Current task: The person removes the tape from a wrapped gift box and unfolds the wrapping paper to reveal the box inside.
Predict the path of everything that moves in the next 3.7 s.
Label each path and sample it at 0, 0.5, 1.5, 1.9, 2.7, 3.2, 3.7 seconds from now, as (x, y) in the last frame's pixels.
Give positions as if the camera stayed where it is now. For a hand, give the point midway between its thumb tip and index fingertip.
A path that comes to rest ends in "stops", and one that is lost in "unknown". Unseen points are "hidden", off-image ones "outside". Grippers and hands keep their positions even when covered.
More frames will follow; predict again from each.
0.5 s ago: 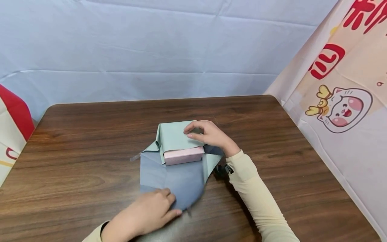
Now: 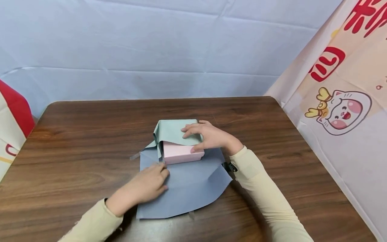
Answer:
blue and mint green wrapping paper: (181, 171) (181, 170) (179, 160) (179, 159) (179, 159) (180, 158) (181, 163)
left hand: (174, 181) (167, 169) (159, 124) (157, 127) (159, 124) (160, 148) (160, 164)
right hand: (192, 144) (192, 144) (200, 126) (200, 116) (200, 124) (205, 145) (209, 159)

